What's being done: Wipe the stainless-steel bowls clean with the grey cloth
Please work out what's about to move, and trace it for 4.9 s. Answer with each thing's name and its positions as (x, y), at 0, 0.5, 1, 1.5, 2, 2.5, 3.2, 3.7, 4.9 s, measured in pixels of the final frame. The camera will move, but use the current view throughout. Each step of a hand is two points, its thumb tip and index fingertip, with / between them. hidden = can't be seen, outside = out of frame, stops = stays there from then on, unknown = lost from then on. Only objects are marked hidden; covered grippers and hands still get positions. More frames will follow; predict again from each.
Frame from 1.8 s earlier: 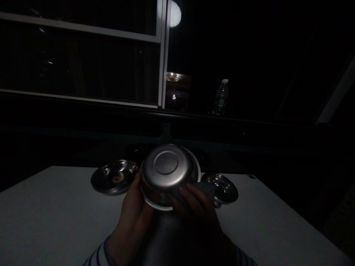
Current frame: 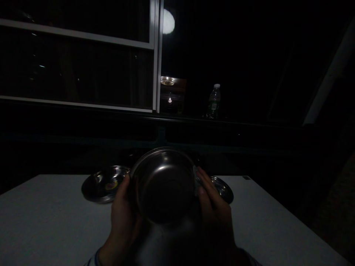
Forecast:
deep stainless-steel bowl: (165, 185) (169, 193) (171, 196) (174, 200) (174, 201) (173, 205) (171, 207) stops
grey cloth: (197, 181) (200, 181) (196, 181) (200, 186) (200, 188) (194, 191) (189, 191) (192, 192) (186, 195)
left hand: (131, 175)/(138, 173) (136, 178)/(138, 191) (143, 184)/(144, 209) (153, 179)/(152, 202) (153, 176)/(154, 196) (154, 176)/(162, 184) (154, 177)/(162, 187) (151, 175)/(159, 189) (152, 176)/(160, 184)
right hand: (199, 189)/(194, 171) (205, 188)/(196, 171) (204, 192)/(193, 173) (200, 196)/(198, 170) (193, 193)/(194, 168) (197, 196)/(187, 186) (191, 198)/(181, 188) (198, 198)/(191, 183) (176, 214)/(174, 194)

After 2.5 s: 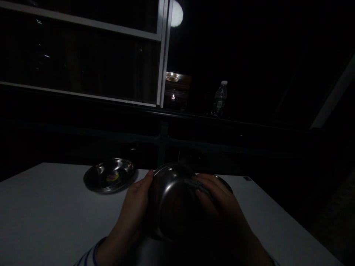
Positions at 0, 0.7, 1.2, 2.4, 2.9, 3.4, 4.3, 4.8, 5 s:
grey cloth: (197, 188) (191, 187) (195, 188) (187, 191) (186, 185) (187, 186) (188, 186) (185, 199) (184, 205)
left hand: (156, 170)/(163, 178) (157, 171)/(164, 182) (153, 169)/(160, 183) (154, 170)/(162, 178) (160, 172)/(166, 184) (158, 173)/(165, 186) (158, 174)/(163, 189) (158, 173)/(164, 183) (156, 172)/(163, 182)
right hand: (200, 192)/(189, 182) (193, 194)/(183, 184) (200, 195)/(194, 179) (177, 209)/(176, 189) (181, 204)/(178, 186) (177, 208)/(174, 189) (188, 197)/(181, 182) (191, 197)/(183, 183) (169, 221)/(163, 206)

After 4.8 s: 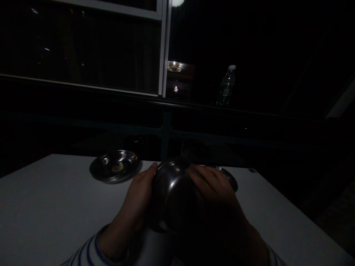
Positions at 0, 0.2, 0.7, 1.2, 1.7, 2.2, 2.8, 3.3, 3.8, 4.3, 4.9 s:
deep stainless-steel bowl: (174, 195) (173, 191) (172, 190) (171, 188) (165, 182) (171, 180) (177, 186) (175, 191) (175, 191) (176, 194) (173, 193)
grey cloth: (188, 188) (187, 194) (182, 193) (177, 193) (172, 193) (168, 196) (183, 186) (194, 177) (195, 176) (188, 177) hidden
left hand: (160, 162)/(167, 173) (158, 162)/(165, 171) (156, 164)/(162, 171) (152, 165)/(157, 169) (143, 162)/(151, 162) (148, 161)/(155, 163) (160, 162)/(165, 179) (160, 161)/(163, 179) (159, 158)/(161, 177) (161, 159)/(162, 180) (160, 161)/(164, 175)
right hand: (195, 186)/(187, 172) (172, 208)/(166, 194) (170, 213)/(159, 204) (169, 215)/(158, 207) (171, 216)/(155, 208) (164, 220)/(151, 212) (173, 210)/(166, 196) (188, 195)/(181, 179) (191, 196)/(184, 179) (188, 201)/(180, 183) (193, 188)/(185, 175)

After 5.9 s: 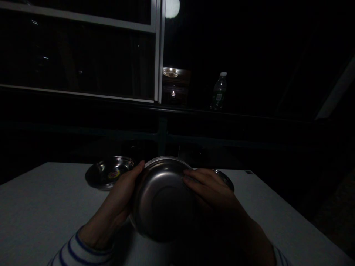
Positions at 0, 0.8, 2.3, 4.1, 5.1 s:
deep stainless-steel bowl: (164, 198) (169, 208) (164, 191) (161, 178) (169, 185)
grey cloth: (190, 179) hidden (188, 177) (164, 197) (159, 199)
left hand: (149, 164)/(156, 169) (155, 167)/(159, 173) (148, 167)/(151, 167) (141, 171)/(148, 164) (142, 175)/(154, 185)
right hand: (193, 195)/(181, 182) (192, 197)/(182, 181) (195, 186)/(184, 175) (169, 215)/(157, 210) (164, 219)/(154, 206)

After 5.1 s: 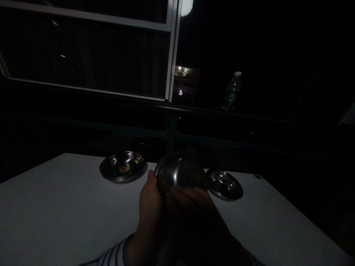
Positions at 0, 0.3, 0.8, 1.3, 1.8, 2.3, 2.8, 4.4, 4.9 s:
deep stainless-steel bowl: (180, 183) (176, 177) (175, 178) (184, 188) (180, 190) (183, 199) (186, 195) (167, 179) (177, 184)
grey cloth: (173, 195) (171, 196) (169, 197) (172, 196) (178, 192) (188, 185) (194, 177) (174, 192) (169, 195)
left hand: (154, 171)/(166, 182) (148, 165)/(159, 173) (148, 162)/(159, 171) (165, 166)/(172, 179) (159, 165)/(164, 170) (169, 166)/(175, 177) (172, 165)/(178, 182) (146, 161)/(153, 160) (152, 169)/(161, 175)
right hand: (178, 215)/(168, 202) (176, 210)/(167, 200) (176, 215)/(165, 204) (177, 211)/(169, 200) (180, 210)/(171, 200) (186, 203)/(180, 189) (197, 188)/(189, 177) (176, 212)/(168, 204) (176, 214)/(167, 202)

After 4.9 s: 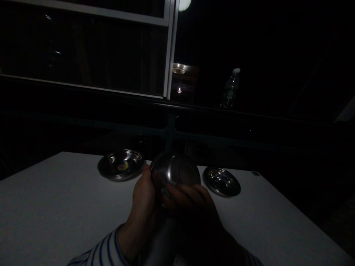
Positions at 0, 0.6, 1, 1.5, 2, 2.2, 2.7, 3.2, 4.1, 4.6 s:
deep stainless-steel bowl: (175, 181) (170, 172) (170, 170) (174, 174) (179, 181) (181, 187) (182, 183) (183, 188) (185, 190) hidden
grey cloth: (167, 192) (180, 189) (191, 182) (173, 191) (180, 188) (195, 174) (173, 190) (194, 178) (182, 184) (207, 176)
left hand: (150, 167)/(159, 172) (148, 156)/(159, 154) (144, 155)/(153, 153) (146, 157)/(156, 158) (157, 159)/(165, 166) (162, 161)/(169, 167) (162, 163)/(166, 173) (170, 164)/(173, 182) (164, 165)/(171, 192) unknown
right hand: (174, 210)/(164, 198) (181, 204)/(172, 200) (198, 193)/(189, 189) (176, 210)/(165, 202) (184, 204)/(174, 192) (197, 189)/(189, 177) (177, 207)/(168, 200) (196, 190)/(188, 180) (181, 201)/(175, 189) (210, 173)/(202, 165)

